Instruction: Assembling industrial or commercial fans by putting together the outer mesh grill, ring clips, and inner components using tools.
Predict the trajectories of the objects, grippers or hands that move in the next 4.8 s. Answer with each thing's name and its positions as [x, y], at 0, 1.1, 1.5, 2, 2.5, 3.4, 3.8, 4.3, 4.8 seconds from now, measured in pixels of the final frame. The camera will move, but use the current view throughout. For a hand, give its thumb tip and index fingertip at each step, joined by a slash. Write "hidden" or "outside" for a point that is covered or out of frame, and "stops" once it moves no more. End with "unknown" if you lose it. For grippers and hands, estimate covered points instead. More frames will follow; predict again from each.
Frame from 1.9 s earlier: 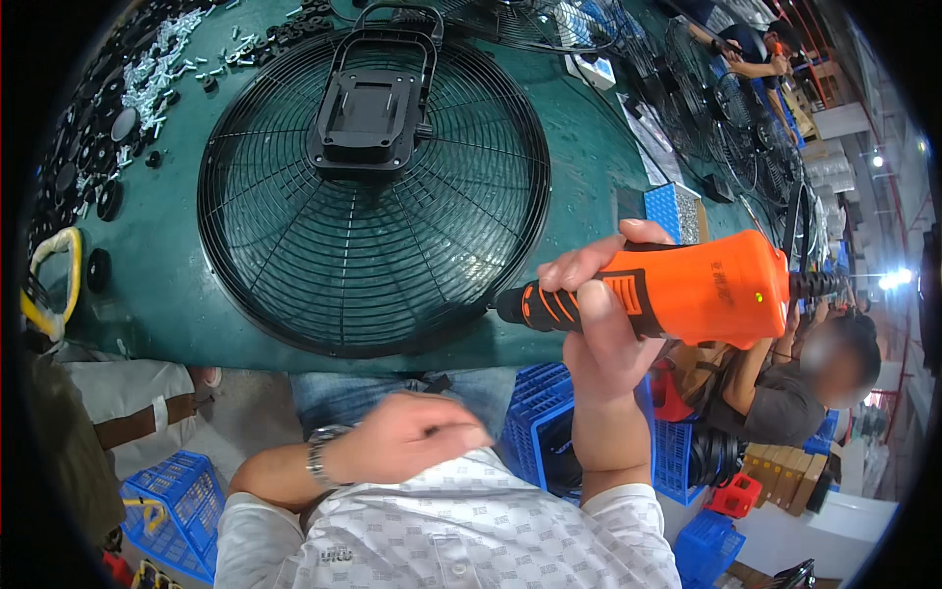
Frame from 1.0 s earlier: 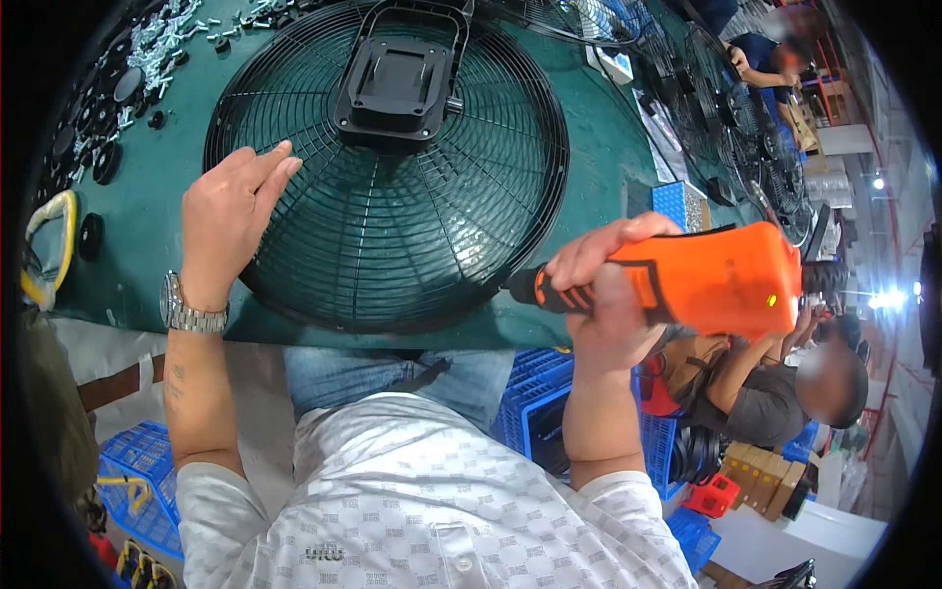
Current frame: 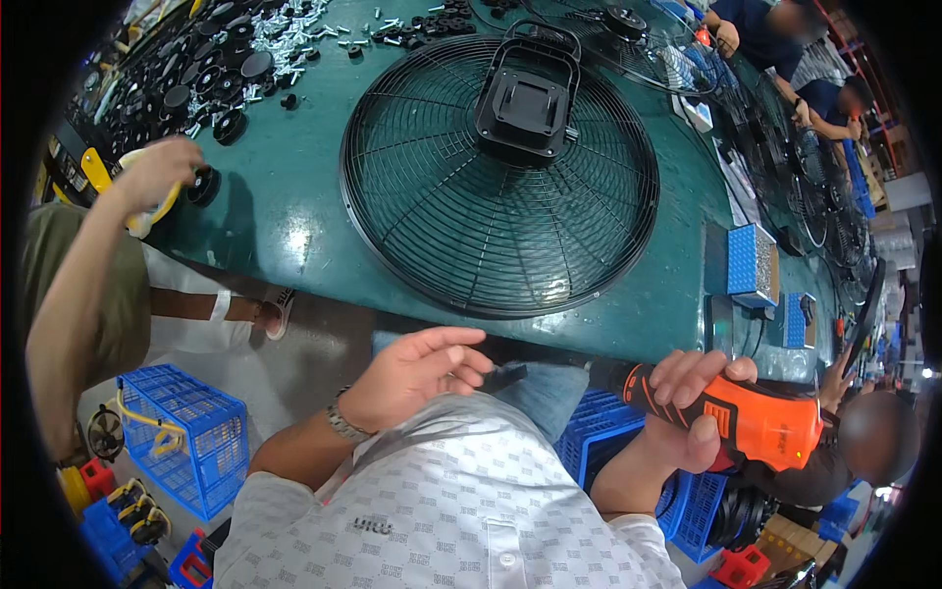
orange electric screwdriver: [721, 415] [644, 309] [662, 259] [738, 332] [738, 431] [727, 430] stops
black fan with mesh grill: [500, 174] [506, 177] [484, 199] stops
small silver screw: hidden hidden hidden hidden [531, 406] [534, 388] [554, 377] stops
left hand: [454, 350]/[479, 340] [376, 114]/[354, 137] [318, 218]/[308, 257] [317, 302]/[343, 294] [558, 383]/[571, 383] [547, 376]/[569, 369] stops
right hand: [705, 429]/[741, 362] [622, 312]/[627, 289] [646, 250]/[641, 240] [734, 339]/[723, 299] [744, 453]/[769, 387] [730, 461]/[751, 391] [727, 467]/[754, 397] [729, 469]/[758, 400] [726, 459]/[754, 391]

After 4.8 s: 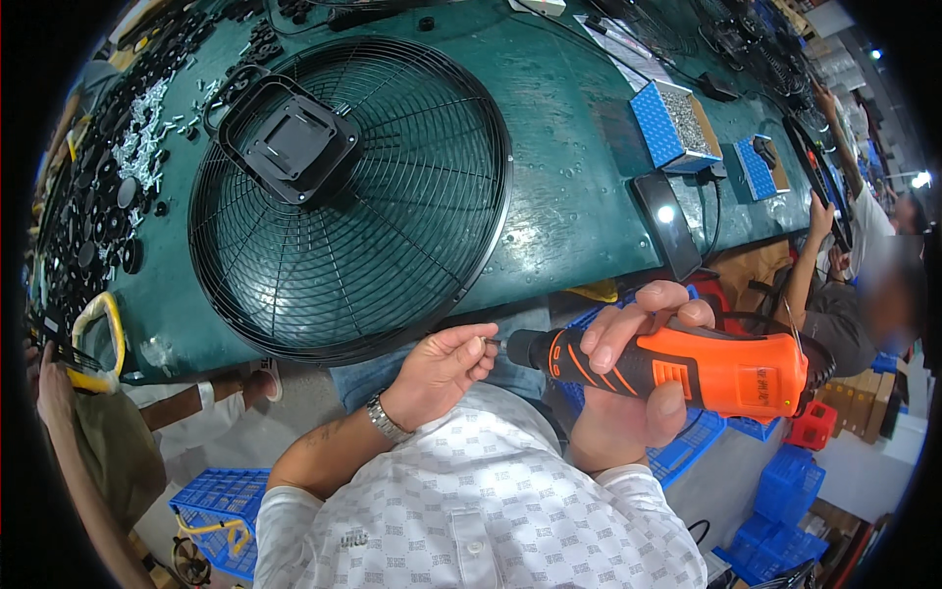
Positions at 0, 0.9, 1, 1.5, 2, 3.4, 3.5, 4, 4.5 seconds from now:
orange electric screwdriver: [670, 365] [647, 381] [642, 381] [613, 352] [598, 325] [482, 287] [485, 303] [683, 294] [618, 242]
small silver screw: [489, 340] [487, 332] [488, 325] [490, 312] [486, 306] [459, 299] [460, 294] [460, 294] [469, 287]
left hand: [474, 345]/[494, 330] [462, 331]/[479, 328] [462, 327]/[478, 325] [457, 310]/[479, 315] [464, 313]/[479, 309] [231, 253]/[228, 249] [229, 252]/[226, 250] [226, 240]/[225, 252] [207, 190]/[207, 209]
right hand: [675, 403]/[691, 294] [650, 450]/[679, 316] [640, 454]/[675, 316] [604, 420]/[657, 282] [590, 395]/[619, 250] [442, 322]/[465, 213] [449, 339]/[460, 217] [660, 283]/[694, 226] [593, 217]/[622, 176]

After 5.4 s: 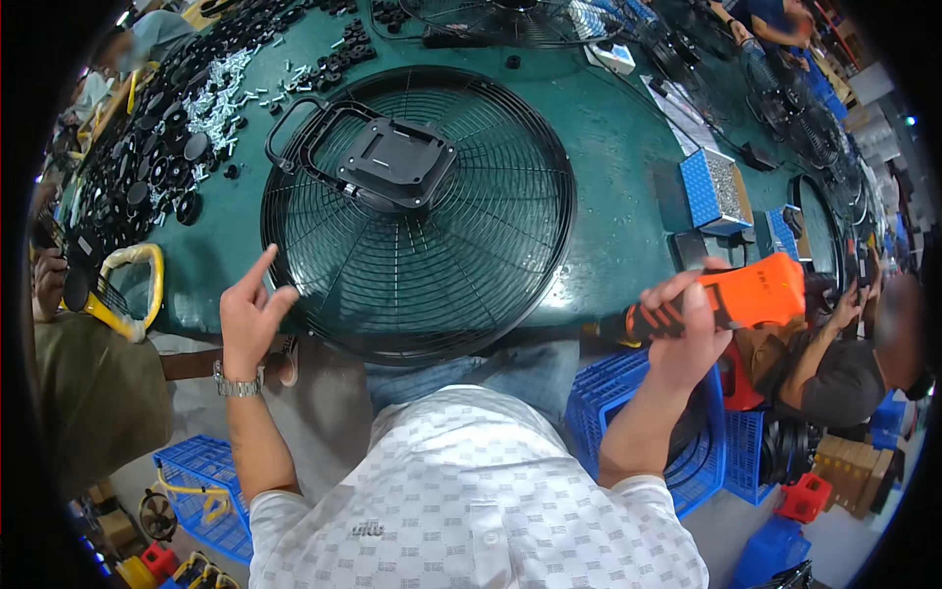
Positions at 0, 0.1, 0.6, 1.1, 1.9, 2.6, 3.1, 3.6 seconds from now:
orange electric screwdriver: [706, 303] [673, 304] [592, 275] [672, 282] [691, 319] [705, 324] [706, 332] [700, 327]
black fan with mesh grill: [418, 211] [418, 212] [417, 199] [427, 174] [493, 164] stops
left hand: [299, 294]/[269, 245] [315, 325]/[281, 255] [342, 335]/[287, 249] [368, 312]/[320, 255] [494, 344]/[503, 343] [497, 312]/[511, 329] [501, 317]/[519, 307] [485, 301]/[498, 303]
right hand: [691, 290]/[708, 258] [641, 305]/[658, 274] [563, 275]/[572, 249] [651, 283]/[652, 254] [669, 326]/[672, 279] [682, 332]/[687, 273] [681, 341]/[683, 276] [644, 325]/[690, 277]

